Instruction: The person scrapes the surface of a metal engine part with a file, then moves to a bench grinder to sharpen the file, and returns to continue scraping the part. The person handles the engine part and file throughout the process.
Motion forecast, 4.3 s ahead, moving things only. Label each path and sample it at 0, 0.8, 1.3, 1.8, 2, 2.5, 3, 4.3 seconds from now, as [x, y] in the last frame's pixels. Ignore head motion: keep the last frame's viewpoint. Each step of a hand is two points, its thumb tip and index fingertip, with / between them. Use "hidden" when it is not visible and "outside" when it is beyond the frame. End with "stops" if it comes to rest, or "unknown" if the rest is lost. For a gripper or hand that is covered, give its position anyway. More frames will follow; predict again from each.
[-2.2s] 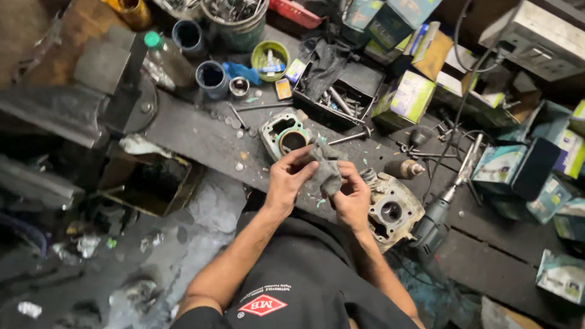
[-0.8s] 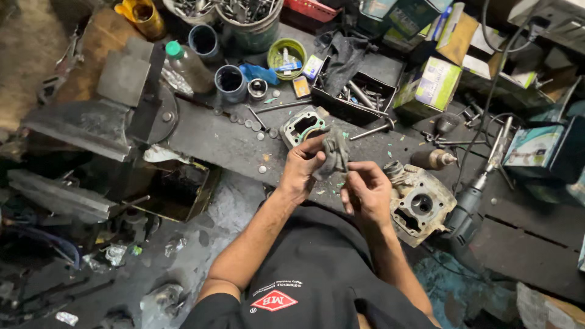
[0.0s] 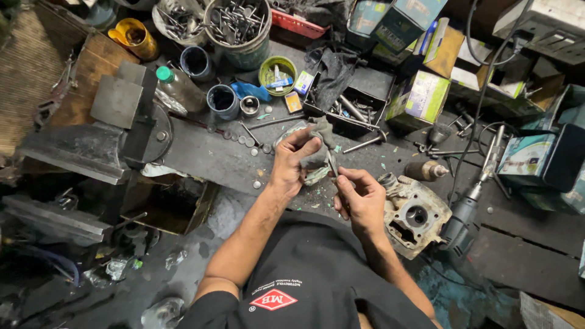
grey cloth rag: [318, 142] [260, 133] [250, 136] stops
thin metal file: [335, 175] [363, 180] [350, 190] [333, 190] [333, 189] [336, 192] [335, 190] [343, 173]
left hand: [317, 142]/[318, 130] [256, 138]/[244, 118] [325, 192]/[312, 145] [330, 187]/[316, 142] [331, 185]/[318, 141] [332, 188]/[319, 142] [330, 188]/[322, 145] [338, 171]/[323, 144]
right hand: [341, 179]/[339, 172] [373, 174]/[354, 167] [345, 187]/[345, 178] [331, 191]/[333, 186] [331, 192]/[330, 183] [333, 195]/[337, 188] [333, 191]/[339, 188] [342, 177]/[347, 173]

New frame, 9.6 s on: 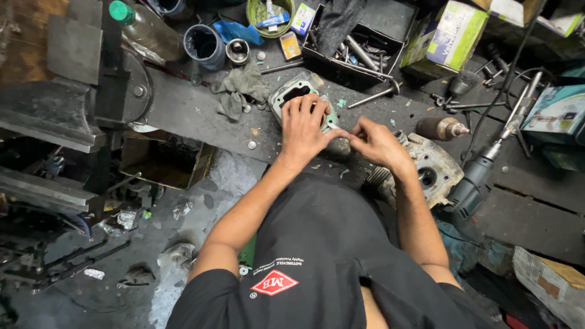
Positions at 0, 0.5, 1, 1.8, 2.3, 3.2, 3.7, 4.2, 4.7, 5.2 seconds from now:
thin metal file: [351, 136] [348, 136] [340, 149] [339, 150] [334, 154] [337, 150] [339, 147] [338, 148] [338, 148] [342, 144]
left hand: [345, 133]/[327, 110] [341, 135]/[327, 109] [336, 146]/[326, 100] [335, 147]/[326, 106] [329, 154]/[327, 109] [332, 149]/[327, 112] [334, 147]/[327, 111] [332, 150]/[326, 113] [332, 150]/[326, 112] [334, 141]/[324, 112]
right hand: [347, 138]/[355, 136] [346, 142]/[353, 138] [338, 152]/[345, 147] [336, 154]/[343, 148] [331, 156]/[338, 152] [333, 152]/[341, 148] [336, 151]/[344, 143] [335, 150]/[344, 146] [335, 152]/[344, 148] [339, 148]/[347, 144]

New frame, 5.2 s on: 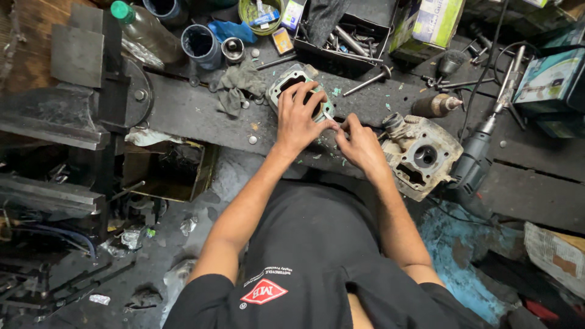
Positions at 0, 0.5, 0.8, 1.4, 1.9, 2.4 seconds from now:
thin metal file: [340, 129] [341, 125] [342, 124] [343, 124] [376, 111] [377, 134]
left hand: [332, 125]/[320, 96] [335, 123]/[322, 98] [336, 120]/[320, 99] [340, 124]/[322, 99] [333, 103]/[323, 92] [301, 138]/[306, 120]
right hand: [338, 133]/[346, 129] [340, 127]/[348, 128] [344, 127]/[349, 125] [343, 128]/[349, 127] [372, 101]/[376, 101] [364, 127]/[367, 124]

